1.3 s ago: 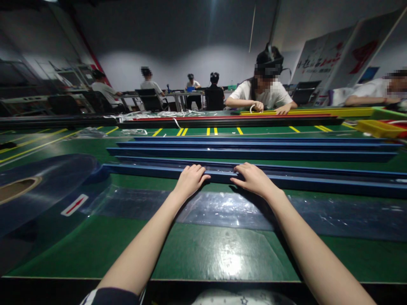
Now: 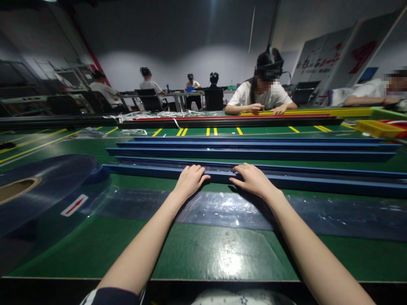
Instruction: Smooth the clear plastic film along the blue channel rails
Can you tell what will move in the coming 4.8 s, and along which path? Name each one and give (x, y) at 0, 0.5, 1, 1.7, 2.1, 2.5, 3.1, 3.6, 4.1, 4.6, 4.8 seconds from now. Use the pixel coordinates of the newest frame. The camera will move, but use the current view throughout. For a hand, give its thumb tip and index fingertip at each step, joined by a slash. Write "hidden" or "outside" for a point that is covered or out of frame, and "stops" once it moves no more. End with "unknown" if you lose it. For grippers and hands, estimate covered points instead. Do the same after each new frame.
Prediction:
long blue channel rail: (254, 179) (254, 178) (254, 177) (265, 175) (270, 176) (269, 176) (268, 177) (267, 179) stops
right hand: (231, 179)/(233, 174) (229, 178)/(229, 175) (231, 177)/(229, 178) (250, 175)/(244, 174) (260, 177)/(254, 175) (228, 178)/(225, 171) (229, 176)/(225, 176) (237, 180)/(233, 178) (238, 181)/(235, 177) (240, 181)/(243, 179) (240, 181)/(243, 179)

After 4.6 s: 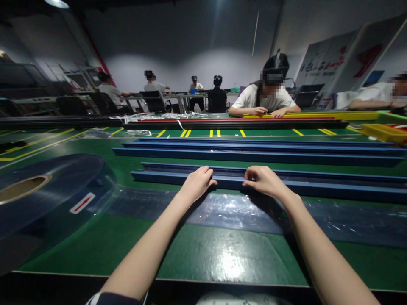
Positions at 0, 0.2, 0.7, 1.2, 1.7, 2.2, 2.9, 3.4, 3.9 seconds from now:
right hand: (244, 183)/(247, 181) (244, 183)/(247, 181) (244, 183)/(248, 181) (239, 185)/(239, 175) stops

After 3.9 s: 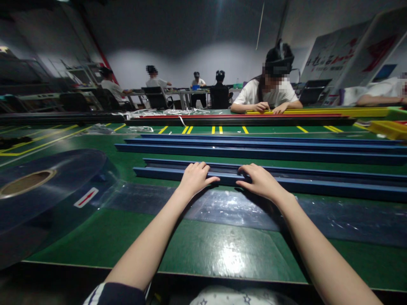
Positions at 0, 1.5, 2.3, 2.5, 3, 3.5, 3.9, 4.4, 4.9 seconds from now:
right hand: (238, 182)/(238, 174) (238, 182)/(238, 174) (238, 182)/(238, 174) (238, 182)/(238, 174) (237, 182)/(238, 174) (233, 180)/(236, 174) (230, 178)/(229, 178) stops

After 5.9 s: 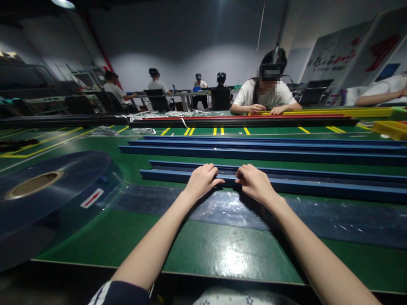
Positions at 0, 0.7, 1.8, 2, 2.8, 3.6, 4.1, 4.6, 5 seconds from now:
long blue channel rail: (278, 183) (282, 184) (287, 181) (287, 181) (280, 183) (260, 182) (243, 180) (235, 176) (236, 178)
left hand: (225, 182)/(215, 177) (224, 180)/(216, 178) (218, 178)/(208, 177) (218, 178)/(209, 177) (218, 180)/(210, 178) (219, 183)/(211, 180) (211, 181)/(208, 180) (203, 178)/(198, 182) (189, 172)/(186, 179)
right hand: (238, 180)/(239, 180) (247, 180)/(247, 179) (247, 180)/(247, 180) (247, 181)/(247, 180) (235, 181)/(236, 181) (230, 183)/(237, 182) (216, 172)/(218, 174) (208, 174)/(204, 171) (208, 174)/(205, 173)

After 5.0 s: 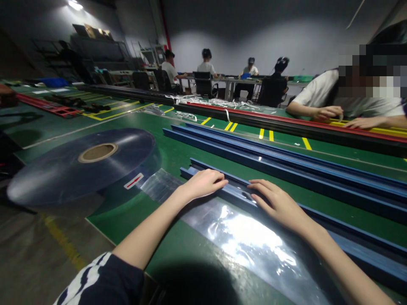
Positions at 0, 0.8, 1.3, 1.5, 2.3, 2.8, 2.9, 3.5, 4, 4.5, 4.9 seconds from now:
long blue channel rail: (295, 219) (290, 216) (290, 217) (290, 218) (317, 224) (323, 225) (323, 226) (311, 213) (304, 204) (299, 199) (296, 193)
left hand: (228, 183)/(221, 187) (211, 172)/(206, 178) (194, 162)/(189, 166) (190, 159)/(185, 164) (255, 194)/(254, 187) (310, 215)/(297, 205) (306, 213)/(293, 204) (265, 186)/(263, 181) (239, 169)/(241, 165) (251, 171)/(250, 167) (256, 167)/(256, 164)
right hand: (253, 196)/(246, 190) (254, 197)/(247, 191) (254, 196)/(247, 191) (254, 195)/(248, 190) (273, 199)/(276, 197) (317, 214)/(311, 209) (314, 213)/(309, 209) (308, 207)/(308, 198) (336, 207)/(334, 206) (315, 194)/(317, 199) (315, 186)/(313, 178)

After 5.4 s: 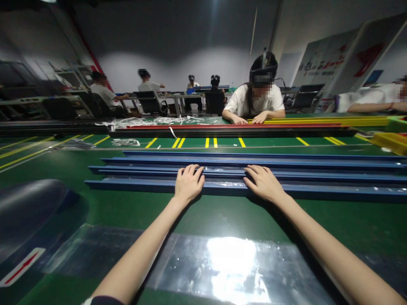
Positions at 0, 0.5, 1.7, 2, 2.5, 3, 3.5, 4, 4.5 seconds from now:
long blue channel rail: (242, 186) (242, 181) (240, 177) (240, 177) (240, 177) (240, 177) (240, 177) (240, 177) hidden
long blue channel rail: (256, 157) (256, 157) (256, 157) (256, 157) (251, 158) (251, 156) (249, 156) (244, 152) (247, 176)
left hand: (203, 176)/(205, 168) (205, 171)/(206, 164) (213, 153)/(211, 147) (218, 154)/(215, 148) (219, 155)/(216, 149) (218, 151)/(215, 149) (218, 151)/(213, 145) (220, 145)/(213, 136) (229, 177)/(218, 161)
right hand: (245, 178)/(244, 169) (244, 171)/(244, 163) (247, 153)/(246, 147) (242, 154)/(244, 148) (242, 154)/(242, 148) (239, 153)/(244, 150) (240, 154)/(246, 148) (246, 149)/(251, 140) (261, 179)/(265, 165)

